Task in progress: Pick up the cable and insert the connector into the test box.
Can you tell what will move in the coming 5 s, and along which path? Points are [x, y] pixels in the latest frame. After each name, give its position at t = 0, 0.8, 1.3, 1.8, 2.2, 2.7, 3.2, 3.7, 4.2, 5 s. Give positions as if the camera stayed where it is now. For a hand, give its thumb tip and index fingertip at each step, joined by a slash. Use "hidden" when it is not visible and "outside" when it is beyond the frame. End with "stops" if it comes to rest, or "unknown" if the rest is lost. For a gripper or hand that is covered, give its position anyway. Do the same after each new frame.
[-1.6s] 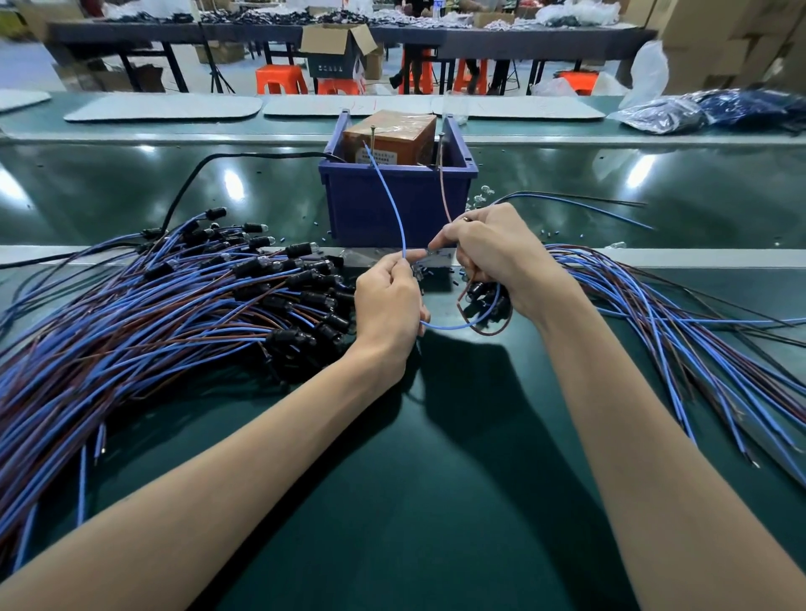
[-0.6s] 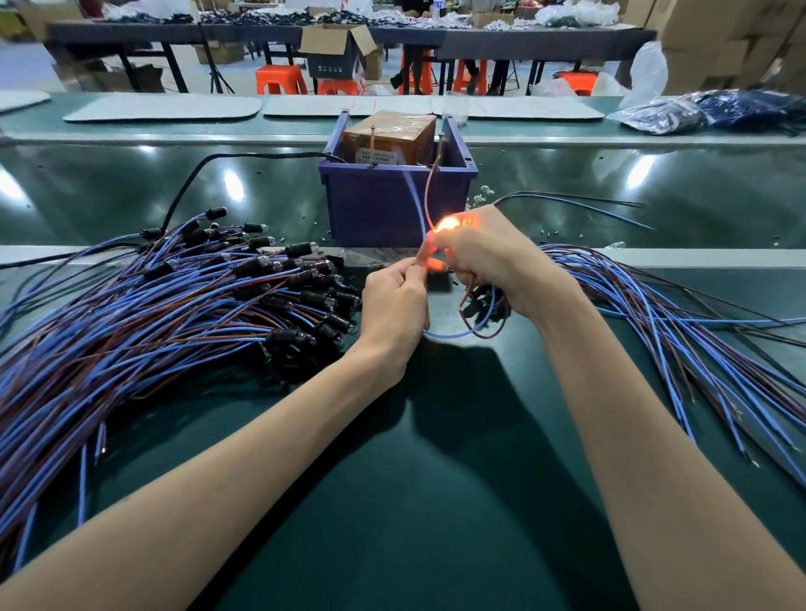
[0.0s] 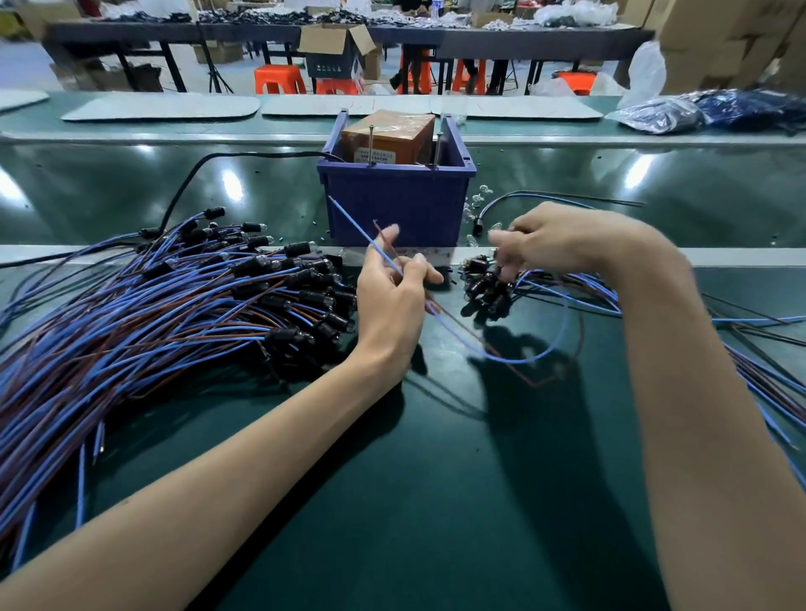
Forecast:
blue and brown cable with black bulb socket: [514, 360] [555, 300] hidden hidden hidden hidden hidden hidden hidden hidden
blue and brown cable with black bulb socket: hidden hidden [277, 279] [330, 258] [425, 266] [470, 299] [468, 314] [461, 311] [464, 317] [466, 309]
left hand: [413, 256]/[402, 227] [470, 272]/[494, 314] unknown
right hand: [484, 234]/[496, 267] [529, 276]/[485, 245] [284, 296]/[290, 264] [407, 153]/[403, 163] [501, 159]/[493, 199] [445, 227]/[447, 248] [446, 226]/[447, 237] [470, 232]/[462, 228] [457, 220]/[455, 247] [484, 195]/[472, 212]

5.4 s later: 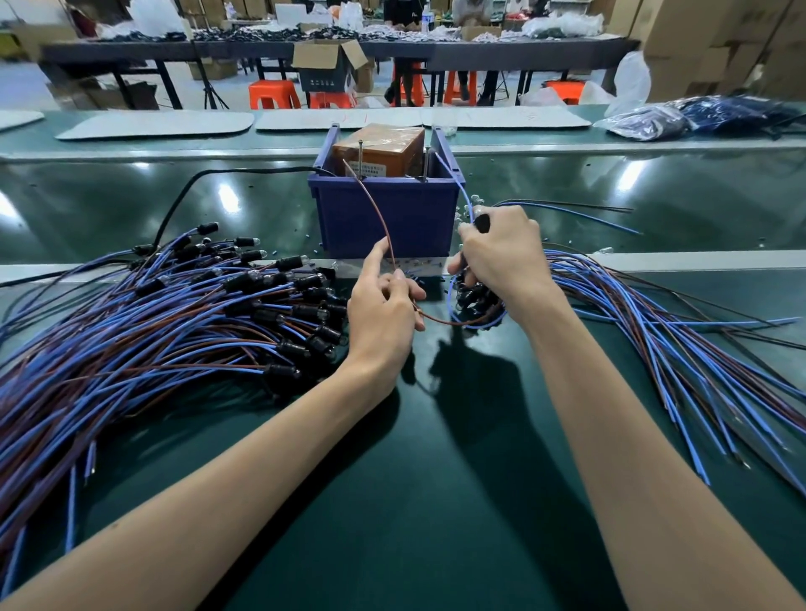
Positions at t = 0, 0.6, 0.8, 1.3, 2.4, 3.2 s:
blue and brown cable with black bulb socket: [462, 324] [468, 335] [469, 337] [473, 339] [468, 308] [508, 334]
left hand: [393, 271]/[385, 234] [404, 278]/[404, 237] [407, 281]/[411, 239] [407, 287]/[417, 247] [379, 282]/[393, 248] [441, 290]/[409, 214]
right hand: [471, 229]/[462, 246] [458, 245]/[436, 245] [449, 246]/[427, 247] [438, 247]/[413, 251] [490, 227]/[473, 237] [493, 234]/[529, 262]

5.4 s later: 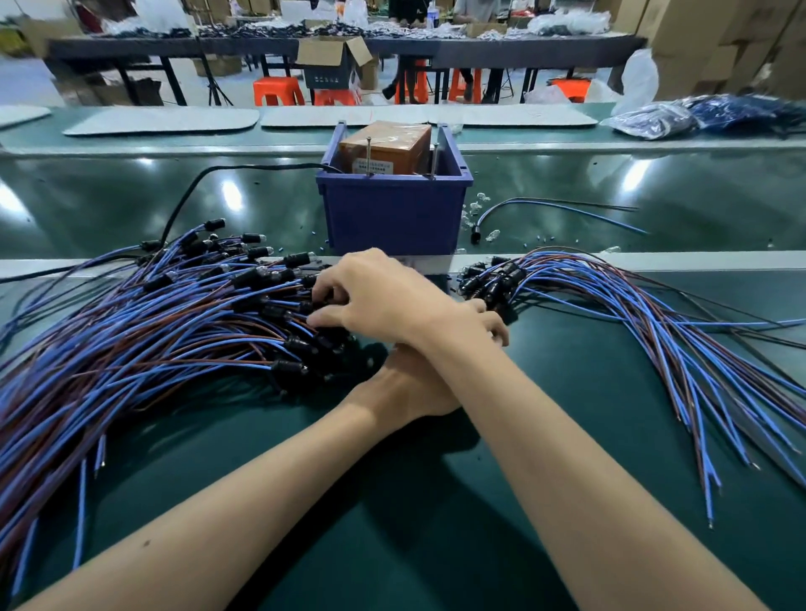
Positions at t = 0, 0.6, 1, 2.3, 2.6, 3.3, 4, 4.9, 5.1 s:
blue and brown cable with black bulb socket: [297, 307] [266, 273] [374, 274] [476, 337] [471, 326] [473, 321] [475, 332] [477, 333] [485, 340]
right hand: [305, 315]/[314, 298] [343, 202]/[344, 210] [519, 141]/[489, 167] [446, 231]/[451, 231] [463, 224]/[471, 221] [473, 213]/[465, 224] [452, 228]/[447, 234] [455, 225]/[445, 232] [445, 231]/[437, 247]

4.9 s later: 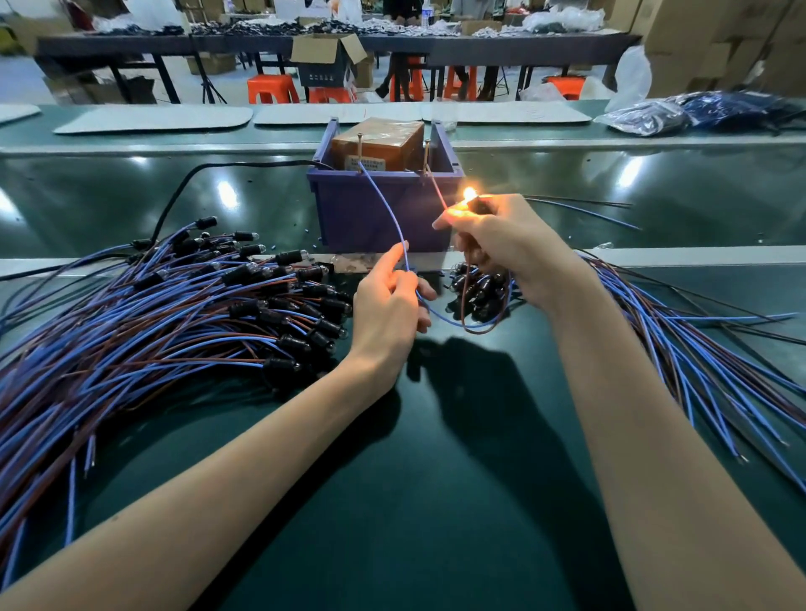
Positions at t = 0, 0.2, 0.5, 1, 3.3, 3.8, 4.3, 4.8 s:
blue and brown cable with black bulb socket: [469, 328] [476, 334] [484, 353] [499, 284] hidden hidden hidden hidden
blue and brown cable with black bulb socket: hidden hidden hidden hidden hidden [296, 289] [329, 266] [434, 267]
left hand: [404, 279]/[404, 240] [402, 261]/[401, 232] [407, 258]/[340, 221] [431, 280]/[444, 283] unknown
right hand: [446, 220]/[436, 227] [436, 226]/[427, 242] [450, 242]/[456, 270] [561, 179]/[567, 181] [320, 335]/[332, 322] [339, 265]/[339, 287] [481, 178]/[459, 193] [521, 182]/[513, 189]

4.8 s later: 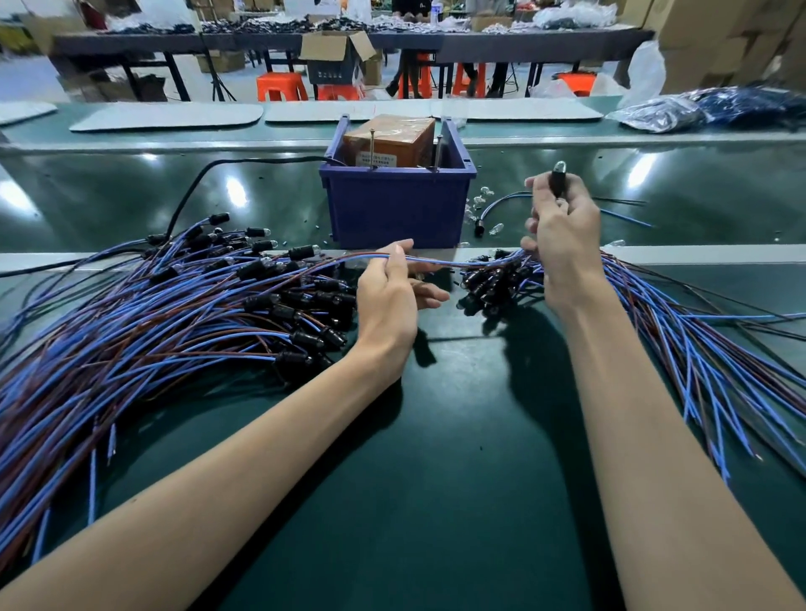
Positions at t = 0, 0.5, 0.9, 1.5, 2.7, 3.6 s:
blue and brown cable with black bulb socket: [447, 263] [466, 319] [466, 318] [458, 309] [467, 325] [484, 360]
left hand: [391, 249]/[416, 246] [440, 257]/[464, 254] [433, 260]/[453, 275] [396, 257]/[407, 245] [416, 276]/[444, 268] [396, 242]/[423, 246]
right hand: [536, 178]/[528, 185] [442, 222]/[440, 229] [439, 229]/[446, 233] [455, 228]/[443, 248] [439, 235]/[433, 254] [444, 252]/[454, 300]

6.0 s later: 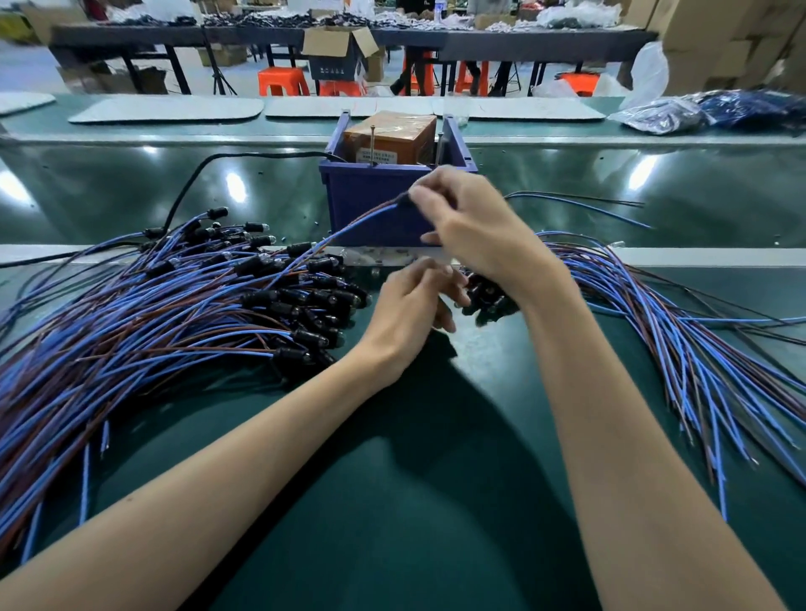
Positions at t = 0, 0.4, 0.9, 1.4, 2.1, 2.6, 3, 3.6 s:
blue and brown cable with black bulb socket: [309, 253] [357, 245] [409, 242] [442, 275] [461, 296] [461, 302] [458, 282] [466, 293]
left hand: [440, 271]/[463, 287] [406, 235]/[425, 234] [398, 238]/[432, 234] [427, 250]/[439, 256] [451, 257]/[446, 280] [451, 256]/[459, 263] [394, 243]/[422, 251] [398, 259]/[426, 257]
right hand: [407, 189]/[401, 200] [511, 131]/[499, 144] [523, 126]/[505, 144] [451, 208]/[465, 212] [417, 237]/[436, 238] [412, 243]/[431, 249] [456, 203]/[452, 223] [433, 252]/[437, 260]

